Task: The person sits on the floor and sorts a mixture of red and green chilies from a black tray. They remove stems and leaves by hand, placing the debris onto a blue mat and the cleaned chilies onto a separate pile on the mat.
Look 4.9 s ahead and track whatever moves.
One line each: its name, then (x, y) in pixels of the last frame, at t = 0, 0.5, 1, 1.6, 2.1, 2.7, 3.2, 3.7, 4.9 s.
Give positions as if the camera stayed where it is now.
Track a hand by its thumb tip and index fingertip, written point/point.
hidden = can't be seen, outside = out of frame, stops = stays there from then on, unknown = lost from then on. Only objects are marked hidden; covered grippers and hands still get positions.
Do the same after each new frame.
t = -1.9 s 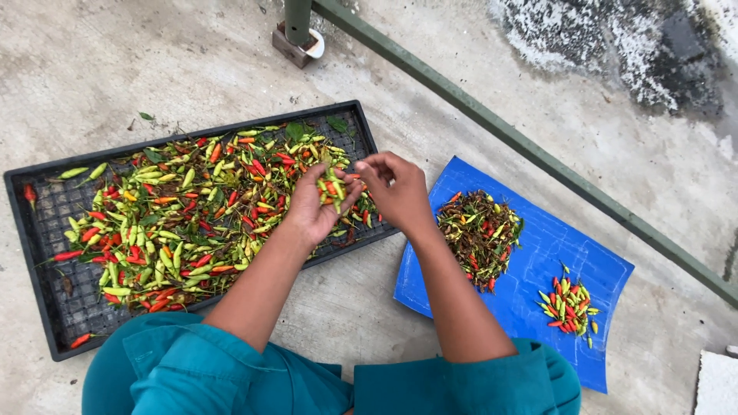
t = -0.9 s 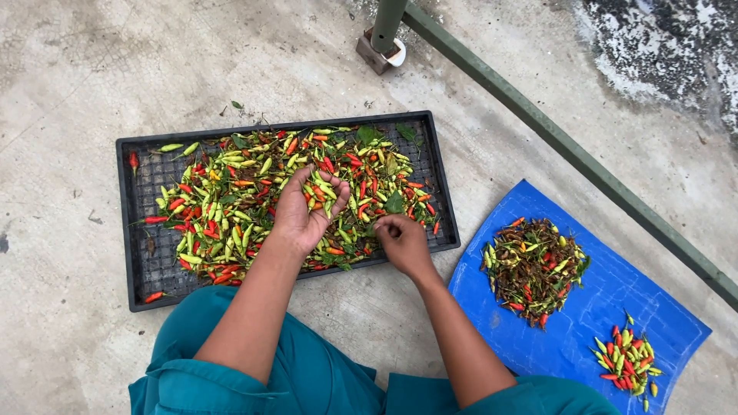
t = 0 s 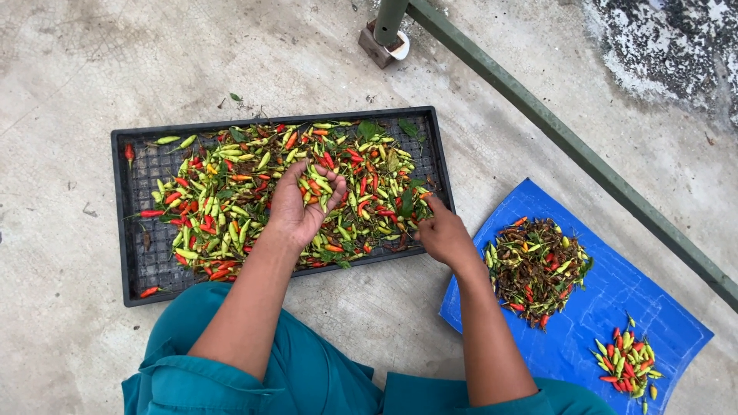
handful of green and orange chilies: (316, 188) (319, 183) (320, 187) (318, 186) (312, 178) (300, 174) stops
left hand: (308, 163)/(324, 173) (311, 159)/(326, 170) (314, 163)/(329, 174) (311, 162)/(327, 172) (302, 155)/(318, 165) (289, 151)/(305, 159) stops
right hand: (421, 226)/(422, 199) (343, 233)/(343, 226) (383, 213)/(375, 213) (374, 218)/(376, 208) (312, 242)/(317, 239) (321, 242)/(323, 234) (332, 250)/(328, 231) (349, 232)/(351, 225) (363, 226)/(367, 213)

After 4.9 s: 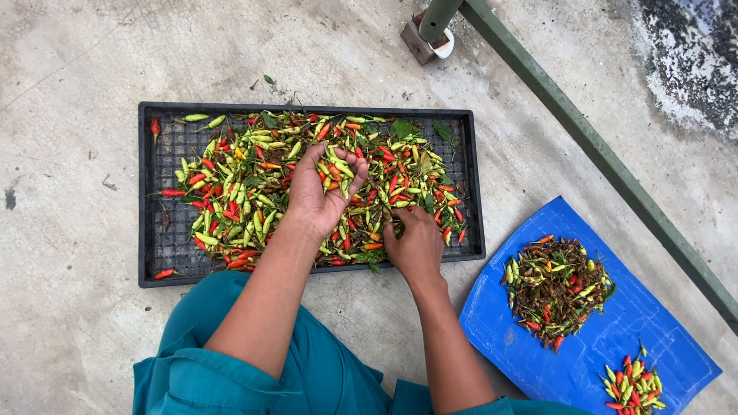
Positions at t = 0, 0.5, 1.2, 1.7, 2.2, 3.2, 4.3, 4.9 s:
small bunch of green chilies: hidden hidden (418, 206) (430, 207) hidden hidden hidden (433, 203)
right hand: (389, 226)/(394, 213) (405, 209)/(401, 204) (425, 207)/(418, 206) (433, 199)/(428, 199) (416, 199)/(414, 190) (456, 192)/(445, 203) (416, 197)/(419, 181) (420, 206)/(422, 199)

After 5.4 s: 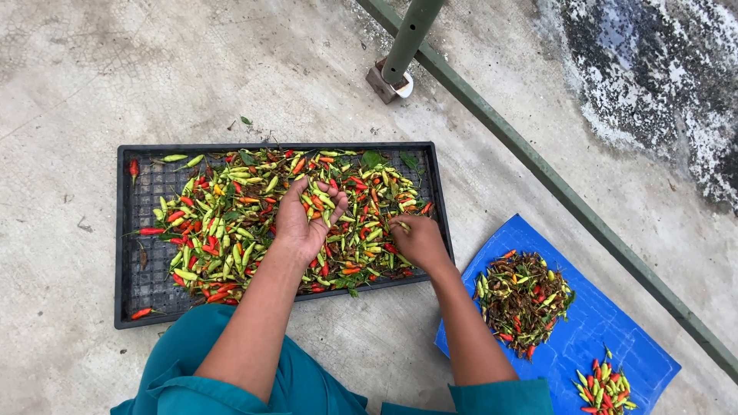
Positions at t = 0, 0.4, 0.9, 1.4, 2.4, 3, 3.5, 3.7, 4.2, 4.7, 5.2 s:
small bunch of green chilies: (401, 226) (410, 225) (421, 225) (432, 224) (432, 201) (420, 196) (421, 209) (413, 216) (394, 214) (412, 210) (425, 175)
right hand: (395, 225)/(387, 223) (385, 227)/(389, 217) (390, 238)/(398, 238) (425, 218)/(420, 210) (416, 209)/(415, 201) (412, 201)/(414, 194) (419, 188)/(415, 209) (412, 193)/(410, 214) (389, 197)/(377, 223) (406, 212)/(403, 202) (408, 171)/(407, 170)

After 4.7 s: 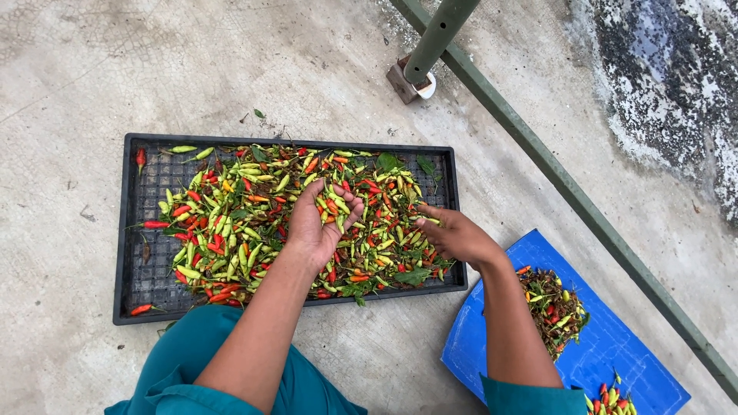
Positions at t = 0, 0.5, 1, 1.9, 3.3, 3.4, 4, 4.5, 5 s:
handful of green and orange chilies: (332, 205) (331, 206) (333, 207) (332, 206) (335, 206) (334, 205) (371, 221) (444, 283) (537, 361)
small bunch of green chilies: (429, 220) (443, 183) (426, 187) (420, 185) (395, 229) (396, 230) (389, 239) (469, 295) hidden
left hand: (321, 181)/(338, 193) (320, 181)/(337, 194) (320, 180)/(338, 194) (319, 180)/(337, 193) (321, 180)/(340, 193) (322, 181)/(339, 193) (351, 186)/(373, 198) (439, 250)/(474, 241) (660, 396)/(649, 391)
right hand: (423, 222)/(419, 211) (426, 178)/(425, 177) (405, 199)/(407, 193) (404, 192)/(404, 194) (380, 234)/(381, 222) (385, 231)/(377, 228) (399, 220)/(396, 205) (485, 268)/(474, 239) (629, 399)/(619, 378)

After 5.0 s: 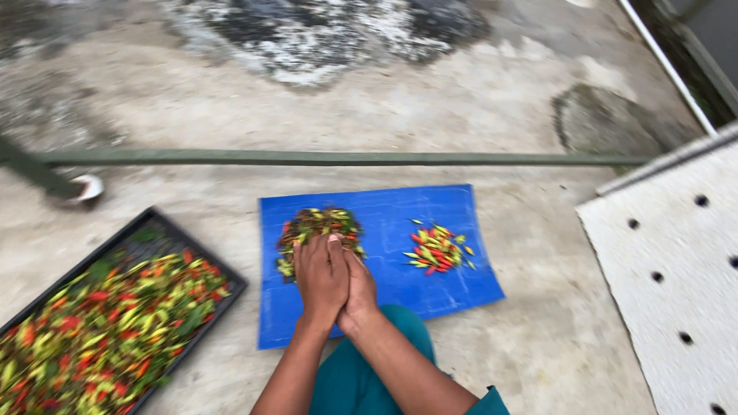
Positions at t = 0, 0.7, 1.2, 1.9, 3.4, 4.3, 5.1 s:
handful of green and orange chilies: (309, 282) (443, 250) (439, 248) (439, 248) (439, 248) hidden hidden
left hand: (335, 239)/(342, 238) (434, 227)/(434, 223) (348, 254)/(364, 255) outside outside outside outside
right hand: (351, 251)/(339, 244) (474, 242)/(465, 236) (444, 245)/(442, 230) (324, 241)/(319, 226) (115, 304)/(115, 303) (42, 348)/(39, 332) outside

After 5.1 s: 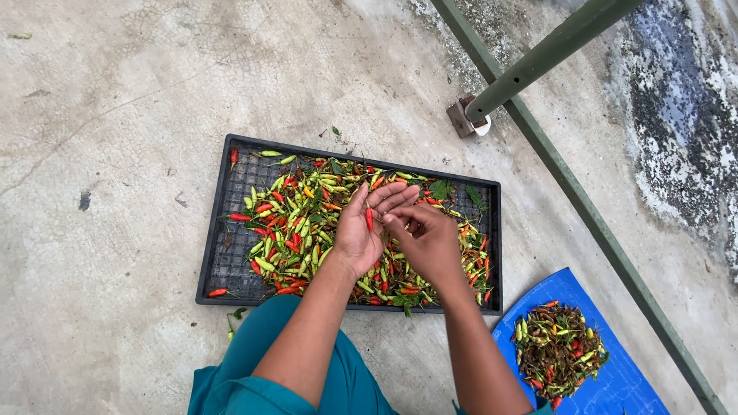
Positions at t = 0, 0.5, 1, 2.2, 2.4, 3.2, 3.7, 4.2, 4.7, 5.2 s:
handful of chilies with brown stems: (371, 218) (372, 222) (334, 203) (377, 217) (360, 209) (348, 205) (374, 215) (379, 217) (380, 213) (390, 224)
left hand: (365, 183)/(401, 183) (358, 192)/(376, 199) (326, 186)/(327, 177) (372, 187)/(398, 195) (347, 181)/(369, 184) (334, 177)/(354, 180) (363, 189)/(384, 196) (370, 197)/(385, 203) (373, 187)/(391, 195) (381, 193)/(407, 204)
right hand: (381, 221)/(387, 212) (423, 208)/(418, 204) (404, 240)/(406, 233) (418, 216)/(410, 183) (432, 222)/(425, 208) (361, 243)/(358, 235) (420, 232)/(420, 220) (397, 227)/(397, 193) (401, 224)/(389, 215) (395, 206)/(395, 203)

